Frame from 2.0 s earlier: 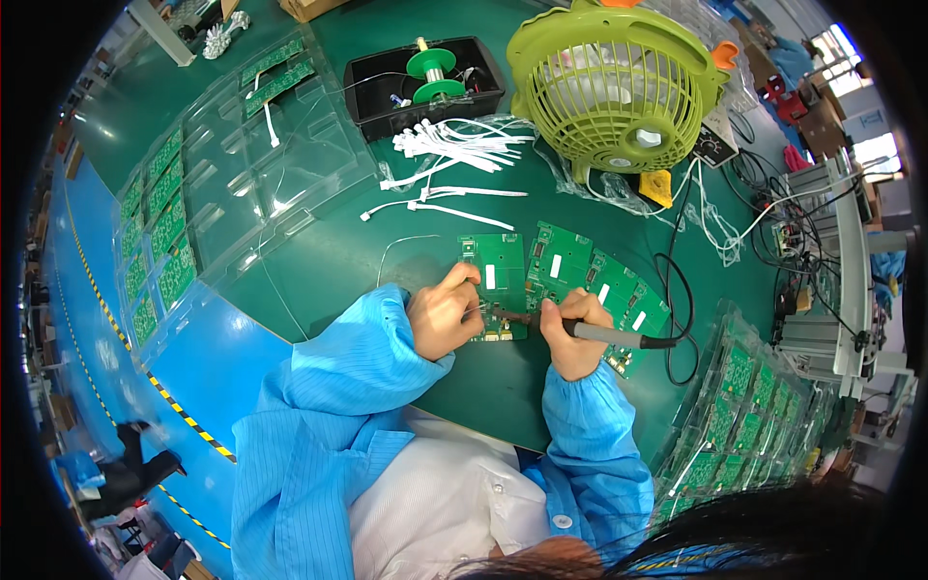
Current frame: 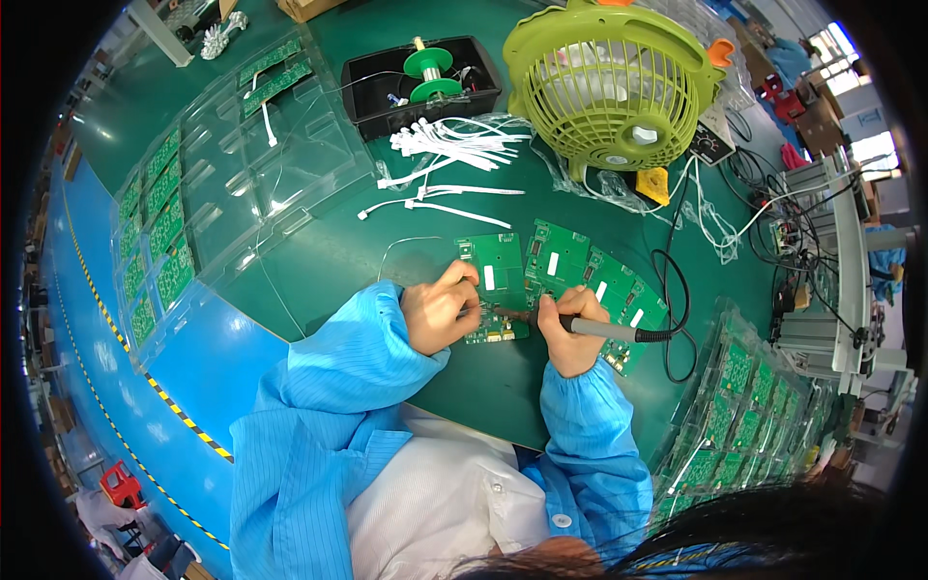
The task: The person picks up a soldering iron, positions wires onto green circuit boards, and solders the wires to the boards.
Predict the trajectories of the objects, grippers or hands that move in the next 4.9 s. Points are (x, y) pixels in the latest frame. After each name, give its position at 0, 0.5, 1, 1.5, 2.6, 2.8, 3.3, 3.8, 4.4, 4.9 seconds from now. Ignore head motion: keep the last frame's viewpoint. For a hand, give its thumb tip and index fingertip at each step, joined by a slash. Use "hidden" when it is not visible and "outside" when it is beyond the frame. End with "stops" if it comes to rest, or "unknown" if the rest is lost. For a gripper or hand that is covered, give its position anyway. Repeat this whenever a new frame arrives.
soldering iron: (576, 325) (571, 324) (587, 330) (582, 328) (569, 330) (580, 331) (609, 332) (718, 287) (725, 225) (683, 341)
green circuit board: (493, 284) (493, 283) (494, 285) (492, 284) (493, 284) (492, 284) (490, 284) (446, 259) (456, 252) (456, 252)
white wire with connector: (480, 306) (480, 307) (479, 305) (476, 305) (480, 306) (460, 295) (408, 265) (353, 234) hidden hidden

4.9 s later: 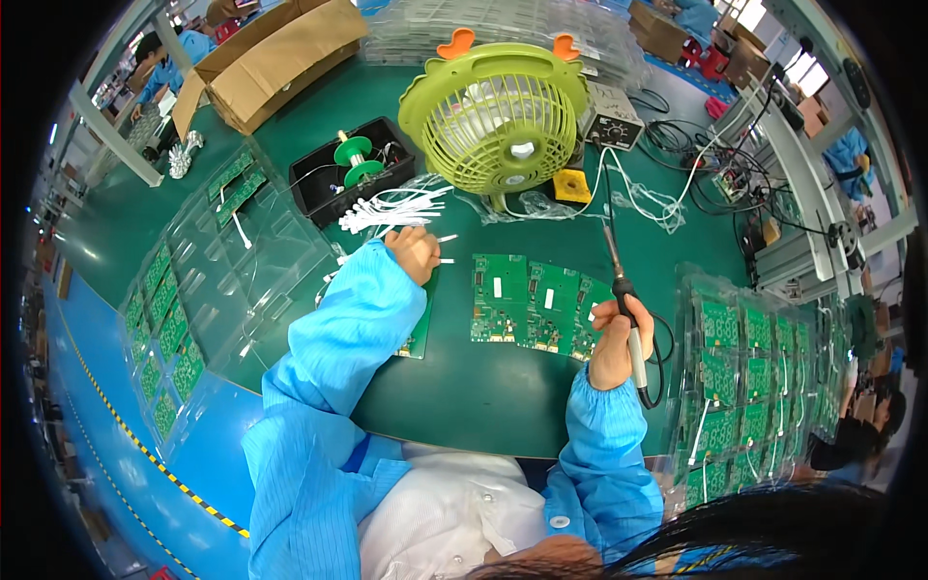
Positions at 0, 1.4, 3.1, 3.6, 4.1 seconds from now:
soldering iron: (628, 312) (566, 346) (563, 327) (559, 327) hidden
white wire with connector: hidden (517, 343) (477, 324) stops
left hand: (430, 258)/(428, 255) (512, 345)/(514, 336) (475, 326)/(474, 320) stops
right hand: (621, 315)/(626, 294) (526, 344)/(549, 329) (531, 313)/(548, 321) (528, 313)/(545, 322) unknown

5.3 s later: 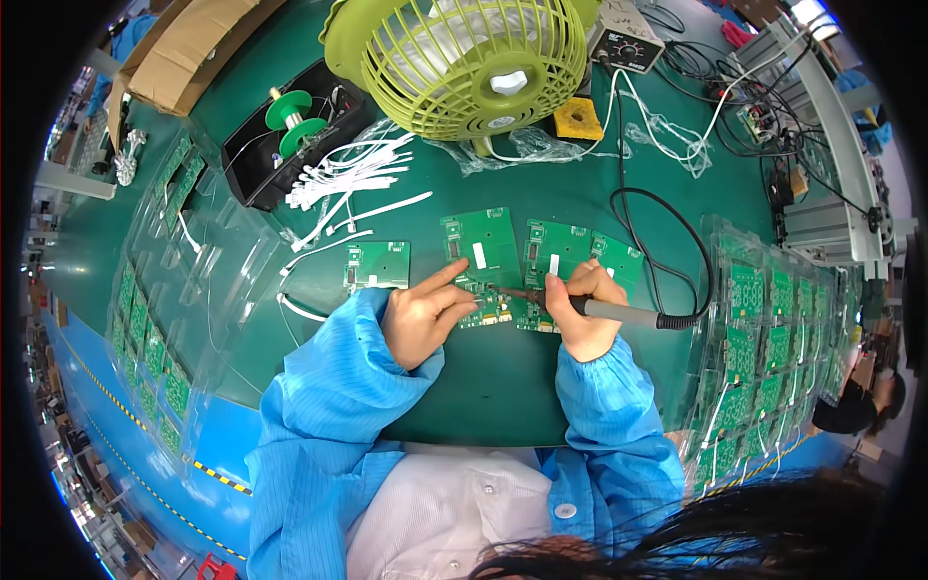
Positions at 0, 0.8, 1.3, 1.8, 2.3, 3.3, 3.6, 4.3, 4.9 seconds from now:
soldering iron: (589, 306) (573, 304) (569, 303) (564, 301) (592, 303) (569, 303) (565, 302) (583, 301) (579, 303)

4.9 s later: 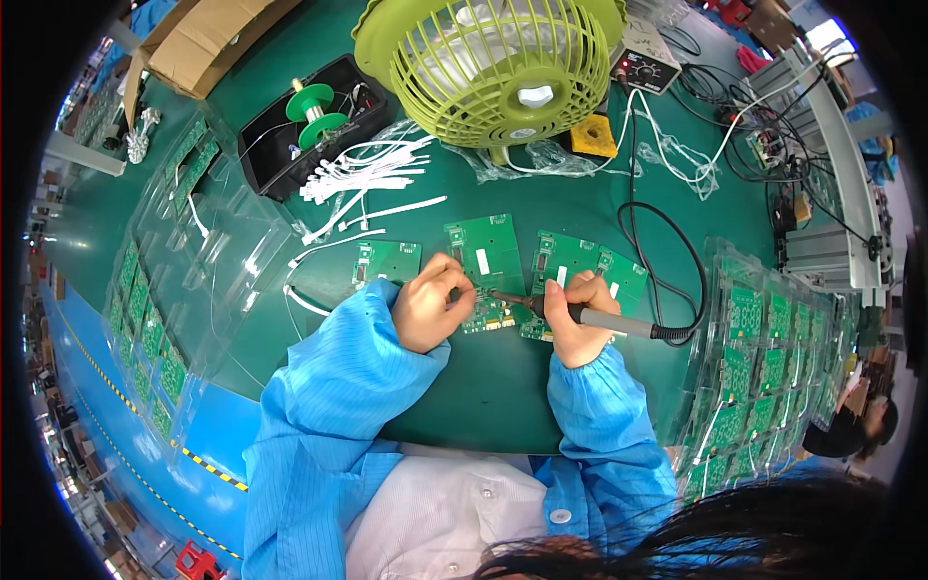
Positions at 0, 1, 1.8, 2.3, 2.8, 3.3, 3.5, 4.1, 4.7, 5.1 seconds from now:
soldering iron: (584, 315) (566, 312) (639, 305) (661, 293) (677, 311) (647, 324) (645, 322) (630, 336) (647, 322) (654, 336)
green circuit board: (486, 270) (485, 270) (481, 269) (433, 264) stops
green circuit board: (564, 265) (564, 265) (564, 265) (564, 265) (564, 265) (564, 265) (564, 265) (564, 265) (564, 265) (555, 285)
white wire with connector: (470, 291) (471, 296) (393, 305) (340, 311) stops
white wire with connector: hidden hidden hidden hidden (424, 199) (565, 327) (564, 334) (564, 325) (529, 294) (530, 305)
left hand: (464, 303)/(462, 297) (465, 302)/(462, 297) (461, 298)/(458, 296) (388, 253)/(385, 244) (390, 216)/(409, 194) (521, 344)/(534, 340) (528, 345)/(538, 342) (553, 338)/(557, 327) (530, 301)/(530, 296) (528, 310)/(527, 304)
right hand: (550, 290)/(569, 305) (527, 290)/(549, 306) (627, 277)/(632, 300) (644, 288)/(644, 276) (660, 306)/(666, 281) (597, 334)/(631, 291) (592, 329)/(625, 288) (568, 337)/(601, 304) (614, 306)/(634, 288) (614, 311)/(633, 315)

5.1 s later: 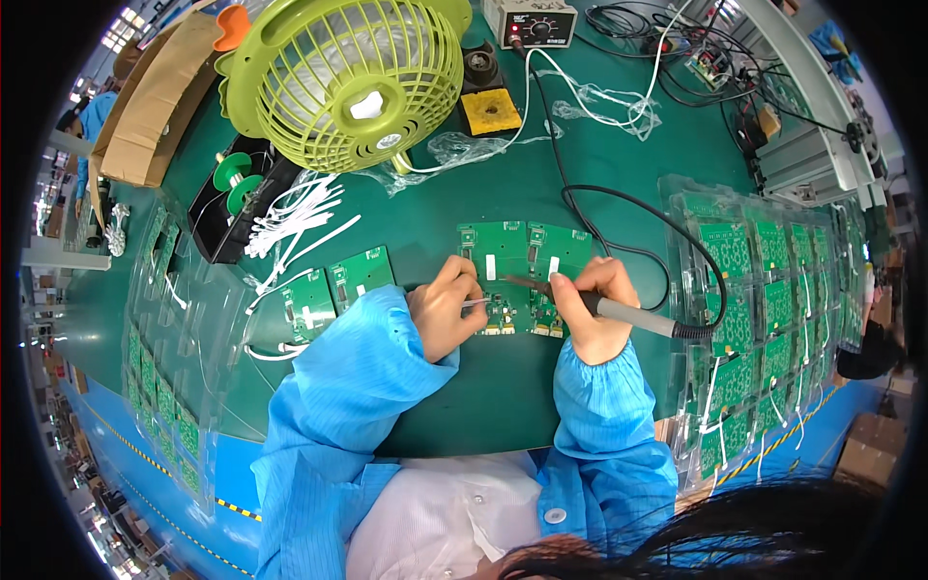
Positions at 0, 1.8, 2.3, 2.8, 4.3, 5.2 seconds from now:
soldering iron: (602, 306) (579, 311) (588, 312) hidden (570, 314) (584, 314)
right hand: (550, 288)/(570, 288) (540, 293)/(560, 309) (551, 289)/(572, 305) unknown

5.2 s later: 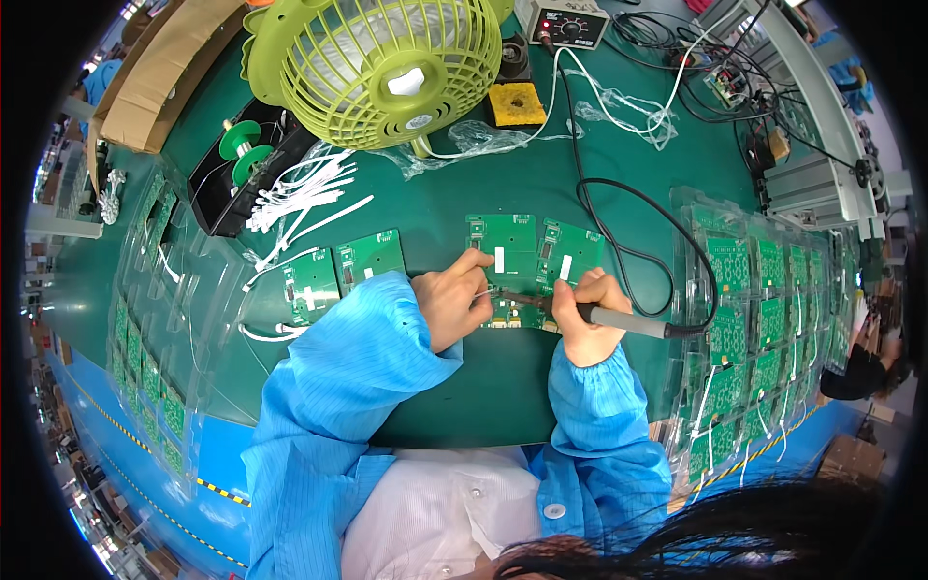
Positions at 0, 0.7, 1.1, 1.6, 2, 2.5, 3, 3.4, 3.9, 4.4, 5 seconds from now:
soldering iron: (594, 315) (600, 313) (597, 315) (584, 316) (578, 315) (574, 316) (600, 315) (591, 315) (576, 316) (581, 316) (623, 271)
right hand: (554, 291)/(577, 307) (560, 286)/(583, 304) (556, 287)/(579, 305) (545, 294)/(566, 309) (545, 292)/(565, 309) (540, 294)/(560, 309) (559, 289)/(582, 305) (557, 288)/(576, 306) (540, 294)/(559, 308) (542, 294)/(563, 307) (627, 251)/(616, 255)

